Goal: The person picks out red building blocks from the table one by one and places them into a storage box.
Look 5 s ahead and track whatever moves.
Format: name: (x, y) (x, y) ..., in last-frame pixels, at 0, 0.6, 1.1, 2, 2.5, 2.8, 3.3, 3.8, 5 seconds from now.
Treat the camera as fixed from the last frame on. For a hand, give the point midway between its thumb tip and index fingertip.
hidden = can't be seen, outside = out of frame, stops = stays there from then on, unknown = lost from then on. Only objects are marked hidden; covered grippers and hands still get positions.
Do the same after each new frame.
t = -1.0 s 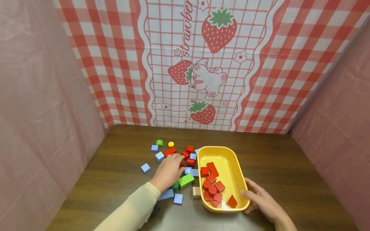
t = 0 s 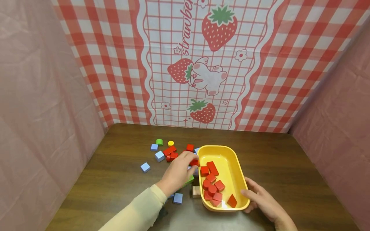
red block: (194, 162) (215, 192) (216, 200) stops
light blue cube: (160, 156) (160, 156) (161, 156) (164, 155) (195, 163) (204, 172) (206, 176) stops
small red half-round block: (169, 158) (169, 158) (169, 158) (169, 158) (169, 158) (169, 158) (175, 161) (178, 163) hidden
left hand: (202, 164) (221, 193) (184, 156) (171, 155) (201, 163) (211, 172) (201, 166) (185, 160) (186, 154)

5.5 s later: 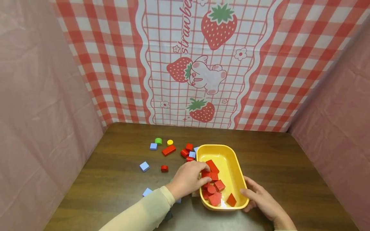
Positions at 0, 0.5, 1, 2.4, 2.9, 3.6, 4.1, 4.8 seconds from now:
light blue cube: (205, 175) (205, 175) (205, 175) hidden (211, 166) (174, 162) (151, 160) (151, 160)
red cube: (206, 174) (204, 175) (206, 170) hidden hidden (203, 165) stops
long red rectangular block: (169, 150) (169, 150) (169, 150) (169, 150) (169, 150) (172, 149) (212, 170) (208, 179)
left hand: (213, 175) (210, 176) (213, 173) (212, 176) (209, 163) (173, 149) (211, 168) (205, 157)

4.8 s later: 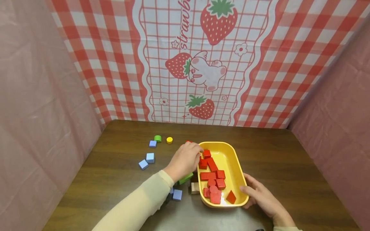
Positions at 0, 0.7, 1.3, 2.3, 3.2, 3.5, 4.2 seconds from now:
red cylinder block: (184, 151) (185, 152) hidden (204, 171) stops
red cylinder block: (189, 157) (189, 157) (189, 157) (192, 158) (210, 165) (213, 171) (213, 171)
red cube: (188, 142) (188, 142) (188, 142) (188, 142) (188, 142) (187, 145) (185, 149)
left hand: (204, 155) (188, 155) (216, 162) (196, 153) (218, 162) (202, 145) (189, 148)

